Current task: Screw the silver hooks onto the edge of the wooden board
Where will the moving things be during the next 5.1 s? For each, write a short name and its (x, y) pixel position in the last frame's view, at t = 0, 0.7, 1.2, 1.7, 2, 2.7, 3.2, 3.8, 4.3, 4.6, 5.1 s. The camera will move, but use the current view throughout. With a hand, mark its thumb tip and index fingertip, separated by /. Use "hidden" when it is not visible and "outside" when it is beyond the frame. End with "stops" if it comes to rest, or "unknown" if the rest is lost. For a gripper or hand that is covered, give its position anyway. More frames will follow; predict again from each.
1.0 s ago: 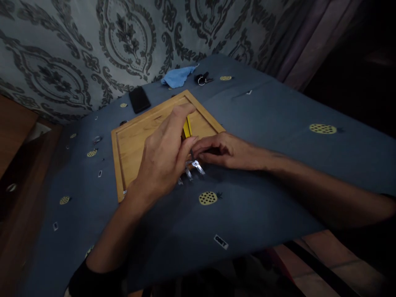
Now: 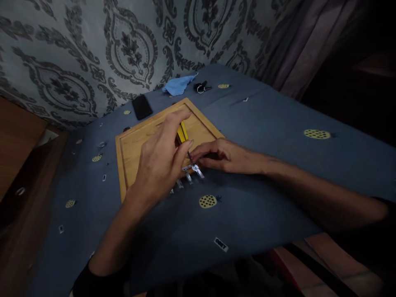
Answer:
left hand: (194, 141)/(195, 115) (191, 143)/(196, 119) (195, 144)/(197, 121) (195, 142)/(195, 122) (190, 117)/(194, 134) (193, 107)/(193, 144) (199, 105)/(193, 142) (204, 105)/(192, 141) (205, 110)/(192, 146) (208, 111)/(191, 146) (217, 113)/(196, 149)

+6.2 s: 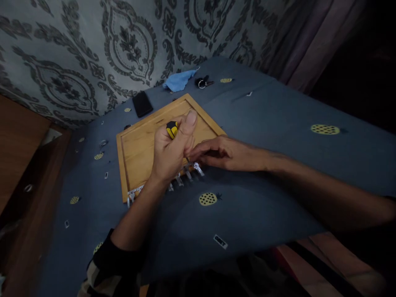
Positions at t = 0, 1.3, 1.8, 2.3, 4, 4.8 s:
yellow and black screwdriver: (174, 132) (173, 134) (175, 133) (171, 132) (185, 138) (184, 134)
left hand: (205, 110)/(184, 146) (192, 104)/(183, 144) (198, 105)/(184, 145) (192, 104)/(181, 142) (218, 112)/(201, 144) (208, 104)/(197, 140)
right hand: (200, 163)/(186, 163) (200, 164)/(193, 168) unknown

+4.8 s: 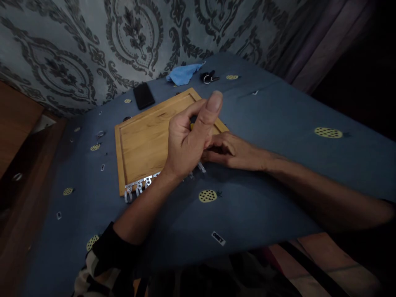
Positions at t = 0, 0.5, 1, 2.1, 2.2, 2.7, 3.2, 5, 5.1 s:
yellow and black screwdriver: (193, 125) (191, 125) (182, 146) (175, 123) (176, 123) (181, 123) hidden hidden hidden
left hand: (227, 90)/(205, 133) (227, 87)/(207, 133) (182, 55)/(181, 125) (197, 82)/(190, 130) (196, 86)/(192, 131) (208, 87)/(195, 132) (205, 80)/(191, 130) (221, 90)/(206, 122) (220, 88)/(205, 120)

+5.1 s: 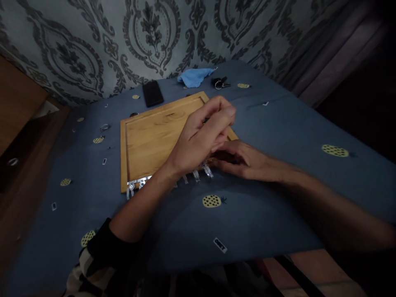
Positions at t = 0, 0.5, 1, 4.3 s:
silver metal hook: (105, 126) (105, 126) (105, 126) (122, 130)
left hand: (253, 93)/(227, 125) (255, 101)/(237, 125) (257, 85)/(231, 119) (126, 128)/(125, 125)
right hand: (209, 164)/(207, 162) (213, 165)/(210, 165) (214, 156)/(205, 151) (206, 140)/(199, 138)

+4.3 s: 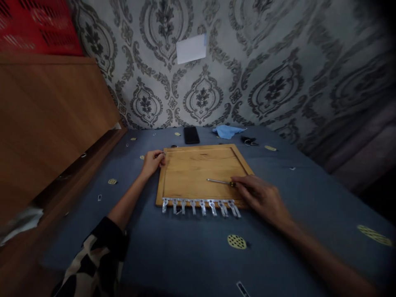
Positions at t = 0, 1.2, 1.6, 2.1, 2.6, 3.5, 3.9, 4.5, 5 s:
silver metal hook: (163, 154) (229, 196) (232, 205) (252, 203) (247, 209) stops
left hand: (168, 154)/(167, 152) (222, 189)/(231, 191) (226, 197)/(237, 202) (227, 188)/(232, 189) (247, 224)/(239, 207) (244, 218)/(239, 207) (245, 219)/(239, 209) (246, 219)/(242, 209) (247, 218)/(242, 210)
right hand: (238, 184)/(231, 181) (229, 198)/(229, 200) (232, 209)/(233, 210) (253, 207)/(251, 211) (248, 213)/(247, 219) (248, 216)/(248, 224) (251, 216)/(249, 224) (250, 211)/(251, 224) (250, 211)/(252, 224)

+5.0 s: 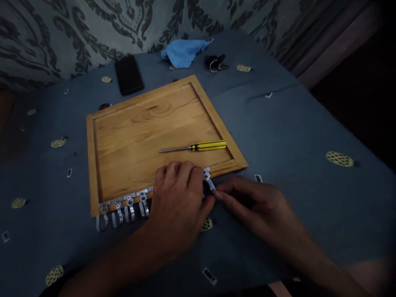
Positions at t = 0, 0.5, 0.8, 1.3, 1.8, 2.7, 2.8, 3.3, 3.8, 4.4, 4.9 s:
left hand: (210, 190)/(204, 181) (210, 189)/(204, 178) (211, 191)/(204, 177) (210, 189)/(204, 174) (212, 190)/(205, 174) (211, 200)/(200, 173) (209, 201)/(199, 174) (204, 195)/(198, 179) (212, 192)/(200, 177) (211, 189)/(200, 178) (212, 194)/(199, 178)
right hand: (212, 189)/(215, 201) (214, 189)/(215, 200) (214, 189)/(215, 200) (214, 188)/(216, 200) (230, 192)/(213, 187) (230, 186)/(208, 185) (231, 186)/(209, 185) (228, 186)/(209, 186) (222, 187)/(210, 186) (222, 189)/(205, 189) (220, 189)/(205, 189)

